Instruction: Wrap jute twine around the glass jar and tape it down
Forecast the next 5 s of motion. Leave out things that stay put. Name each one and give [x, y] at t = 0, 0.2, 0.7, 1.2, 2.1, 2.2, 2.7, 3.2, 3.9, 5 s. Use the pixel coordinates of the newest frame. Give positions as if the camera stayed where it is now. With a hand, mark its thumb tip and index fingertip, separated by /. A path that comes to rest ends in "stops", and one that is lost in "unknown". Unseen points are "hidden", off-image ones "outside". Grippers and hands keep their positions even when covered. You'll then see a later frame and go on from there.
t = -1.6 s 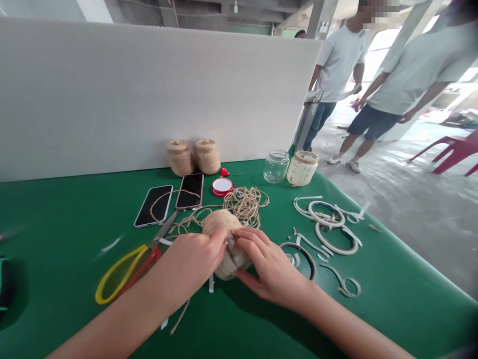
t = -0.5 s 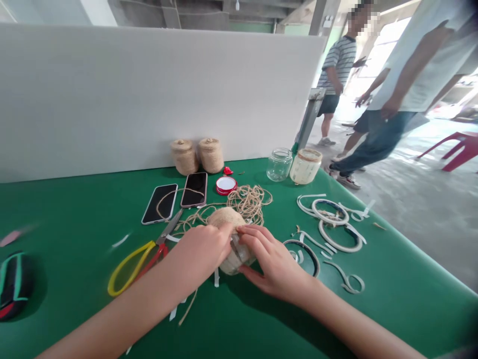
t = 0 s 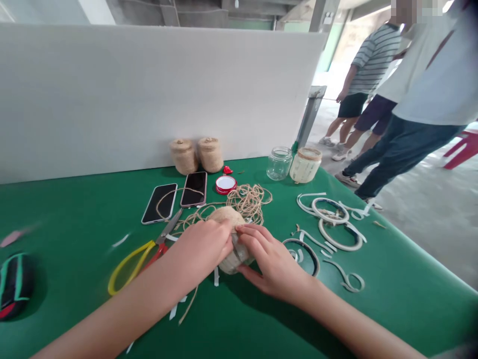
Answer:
left hand: [226, 233]/[224, 242] [223, 234]/[222, 241] [217, 239]/[224, 236] [228, 231]/[224, 237] [226, 236]/[222, 241] [224, 237]/[226, 238] [223, 239]/[225, 242] [225, 239]/[217, 244] [223, 236]/[222, 241] [225, 233]/[226, 239]

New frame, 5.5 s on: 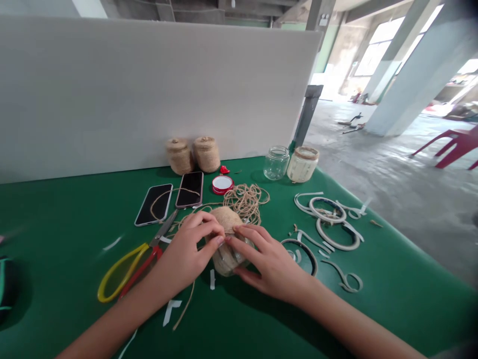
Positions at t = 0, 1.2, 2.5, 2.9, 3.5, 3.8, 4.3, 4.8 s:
glass jar partly wrapped in twine: [227, 241] [227, 241] [229, 240] [231, 239] [235, 235] stops
white tape strip: hidden hidden hidden [222, 242] [231, 236] [232, 235] stops
left hand: [222, 234]/[223, 241] [222, 234]/[224, 239] [213, 239]/[234, 236] [206, 244]/[232, 227] [212, 246]/[225, 241] [216, 247]/[224, 244] [223, 240]/[228, 239] [227, 239]/[226, 238]
right hand: [240, 268]/[225, 241] [240, 268]/[226, 241] [242, 266]/[231, 240] [244, 265]/[230, 237] [252, 259]/[242, 228] stops

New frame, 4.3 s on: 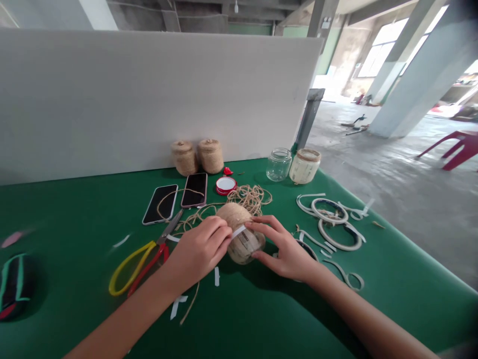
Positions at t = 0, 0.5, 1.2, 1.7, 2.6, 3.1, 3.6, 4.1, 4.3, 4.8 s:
left hand: [228, 238]/[232, 237] [231, 237]/[230, 237] [230, 236]/[232, 236] [223, 236]/[229, 233] [219, 246]/[229, 238] [205, 270]/[227, 258] [231, 238]/[238, 234] [234, 236]/[245, 227] [233, 238]/[247, 228] [234, 240]/[243, 229]
right hand: [256, 254]/[247, 225] [257, 254]/[247, 225] [256, 253]/[247, 225] [256, 253]/[248, 224] [255, 254]/[245, 225] [254, 254]/[245, 227] [253, 255]/[243, 228] [254, 254]/[247, 227] [254, 254]/[247, 228] [240, 271]/[242, 230]

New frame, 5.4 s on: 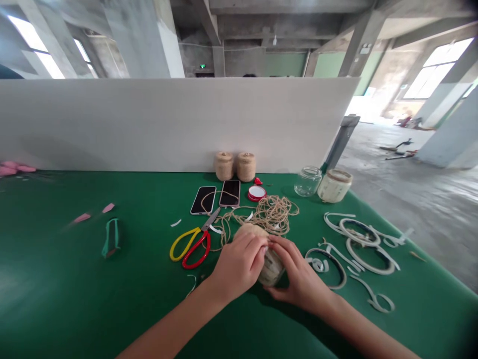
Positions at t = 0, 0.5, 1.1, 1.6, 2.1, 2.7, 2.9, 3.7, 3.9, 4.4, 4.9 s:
glass jar partly wrapped in twine: [261, 254] [257, 265] [258, 263] [258, 262] [258, 261] [262, 260] stops
white tape strip: hidden [253, 273] [269, 273] [270, 275] [270, 274] hidden hidden hidden hidden hidden hidden
left hand: [262, 249]/[267, 247] [250, 254]/[261, 231] [256, 260]/[263, 243] [255, 262]/[263, 245] [256, 262]/[262, 244] [257, 269]/[263, 246] stops
right hand: [272, 281]/[268, 244] [270, 293]/[257, 265] [280, 271]/[267, 256] [271, 267]/[267, 267] [270, 260]/[267, 265] [277, 268]/[270, 267] [276, 269]/[272, 271] [276, 269]/[271, 274] [276, 271]/[274, 280] [276, 272]/[269, 275] [277, 268]/[268, 267]

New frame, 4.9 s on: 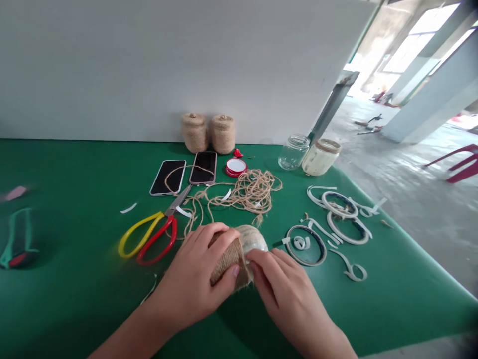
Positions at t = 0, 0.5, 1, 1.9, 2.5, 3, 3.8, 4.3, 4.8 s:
left hand: [232, 265]/[240, 235] [231, 265]/[240, 236] [232, 265]/[241, 234] [243, 259]/[252, 263] [246, 262]/[258, 267] [247, 258]/[256, 266] [247, 256]/[249, 258] stops
right hand: [257, 264]/[246, 264] [252, 268]/[249, 276] [254, 268]/[249, 274] [261, 265]/[256, 270] [256, 269]/[255, 272] [254, 268]/[253, 271] [258, 259]/[253, 254] [259, 260]/[254, 266] [262, 264]/[257, 266]

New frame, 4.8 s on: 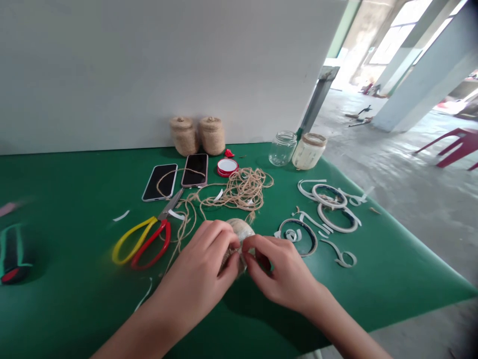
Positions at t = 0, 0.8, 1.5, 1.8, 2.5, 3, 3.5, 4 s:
white tape strip: hidden hidden hidden [238, 261] [242, 254] [242, 252] stops
left hand: [234, 250]/[239, 255] [229, 251]/[236, 254] [224, 251]/[235, 249] [229, 248]/[236, 252] [233, 247]/[236, 252] [232, 245]/[237, 248] [230, 241]/[233, 244] [229, 244]/[234, 243]
right hand: [251, 258]/[246, 260] [244, 253]/[247, 259] [238, 245]/[238, 249] [242, 245]/[242, 250] [246, 238]/[242, 246] [245, 238]/[241, 243] [243, 234]/[239, 238] [246, 242]/[239, 242]

